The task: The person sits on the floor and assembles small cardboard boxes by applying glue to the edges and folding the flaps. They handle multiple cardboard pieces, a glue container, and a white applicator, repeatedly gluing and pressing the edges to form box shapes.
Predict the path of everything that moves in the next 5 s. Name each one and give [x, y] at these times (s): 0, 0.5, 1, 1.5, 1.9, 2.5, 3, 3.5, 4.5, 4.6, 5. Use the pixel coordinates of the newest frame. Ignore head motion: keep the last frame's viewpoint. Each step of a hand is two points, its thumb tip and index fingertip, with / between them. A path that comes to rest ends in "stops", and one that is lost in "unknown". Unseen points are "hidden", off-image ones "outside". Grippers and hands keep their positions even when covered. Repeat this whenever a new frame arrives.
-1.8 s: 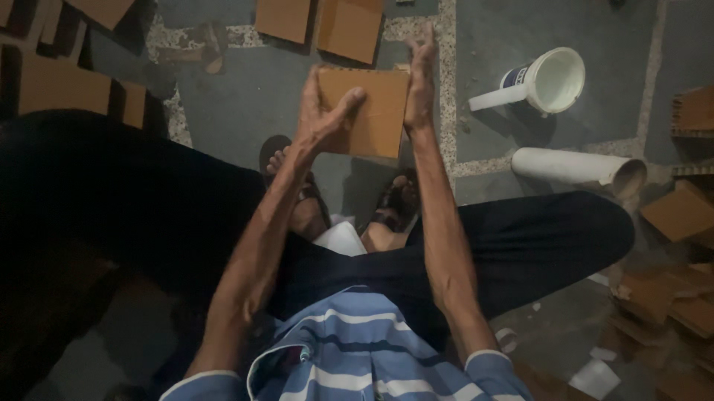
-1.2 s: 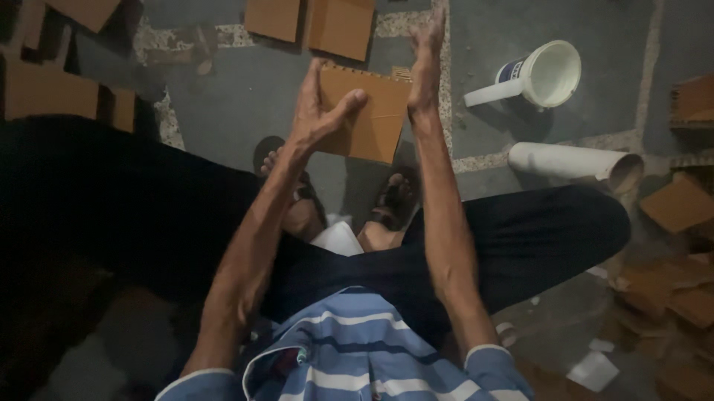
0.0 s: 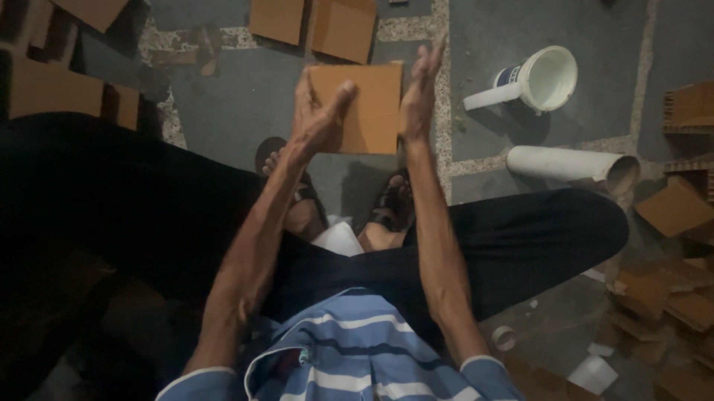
folded brown cardboard corner box: [358, 108] [356, 107] [362, 109] [365, 112] [365, 114] [366, 114] [365, 105] [353, 88] hidden hidden hidden
left hand: [352, 89]/[336, 76] [350, 89]/[335, 75] [358, 92]/[344, 71] [362, 91]/[346, 72] [363, 93]/[347, 73] [361, 91]/[350, 80] [358, 84]/[356, 79] [328, 69]/[332, 63] [272, 43]/[251, 50] [268, 28]/[241, 31] [298, 19]/[253, 2]
right hand: [426, 69]/[446, 36] [429, 66]/[449, 35] [438, 54]/[459, 29] [441, 59]/[465, 34] [434, 62]/[462, 31] [477, 82]/[486, 28] [471, 91]/[483, 35] [454, 123]/[467, 63] [546, 90]/[533, 96] [615, 108]/[603, 103] [395, 57]/[423, 35]

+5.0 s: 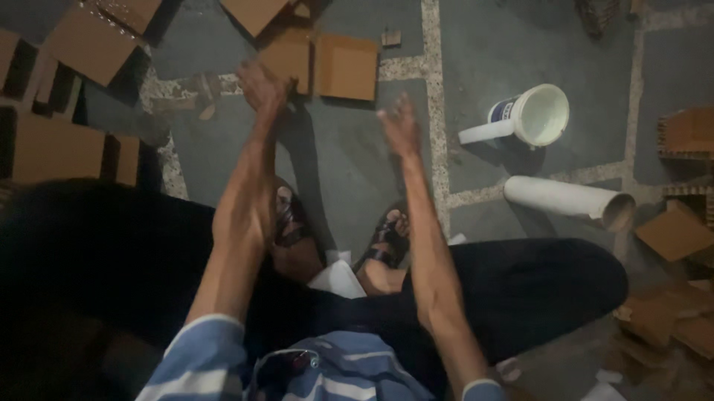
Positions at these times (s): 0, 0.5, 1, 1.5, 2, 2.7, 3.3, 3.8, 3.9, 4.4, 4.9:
three-panel taped cardboard piece: [314, 61] [281, 46] [293, 37] [297, 18] [323, 113] [357, 146] [364, 119] [377, 120] [378, 119] [383, 139] [391, 177]
flat taped cardboard piece: [261, 11] [261, 11] [261, 11] [271, 4] [277, 38] [282, 80] stops
left hand: [295, 77]/[255, 64] [297, 89]/[271, 85] [284, 61]/[262, 77] [264, 21]/[263, 29] [252, 75]/[241, 77] [342, 179]/[327, 180] [342, 112]/[337, 88] [348, 115]/[354, 103] [347, 118]/[358, 107] [353, 146]/[378, 127] [364, 140]/[375, 126]
right hand: [383, 108]/[407, 88] [350, 80]/[371, 66] [356, 73]/[397, 48] [360, 77]/[399, 60] [388, 162]/[397, 160] [387, 180]/[402, 174] [372, 171]/[386, 168] [372, 169]/[385, 164] [375, 169]/[385, 164] [372, 174]/[385, 162] [374, 163]/[382, 157]

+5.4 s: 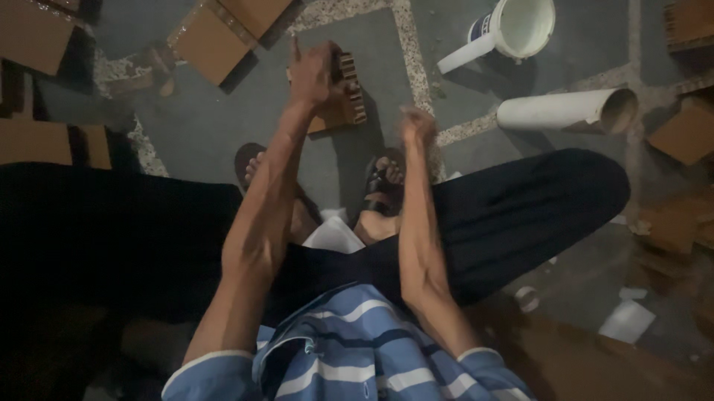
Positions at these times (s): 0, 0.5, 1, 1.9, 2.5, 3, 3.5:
left hand: [343, 79]/[338, 52] [338, 75]/[339, 51] [352, 76]/[340, 50] [342, 66]/[341, 62] [333, 50]/[335, 41] [345, 70]/[332, 32] [343, 65]/[329, 20]
right hand: [397, 106]/[399, 107] [392, 102]/[397, 95] [356, 78]/[364, 60] [353, 74]/[361, 62] [379, 73]/[367, 66] [347, 119]/[370, 68] [341, 58]/[337, 26]

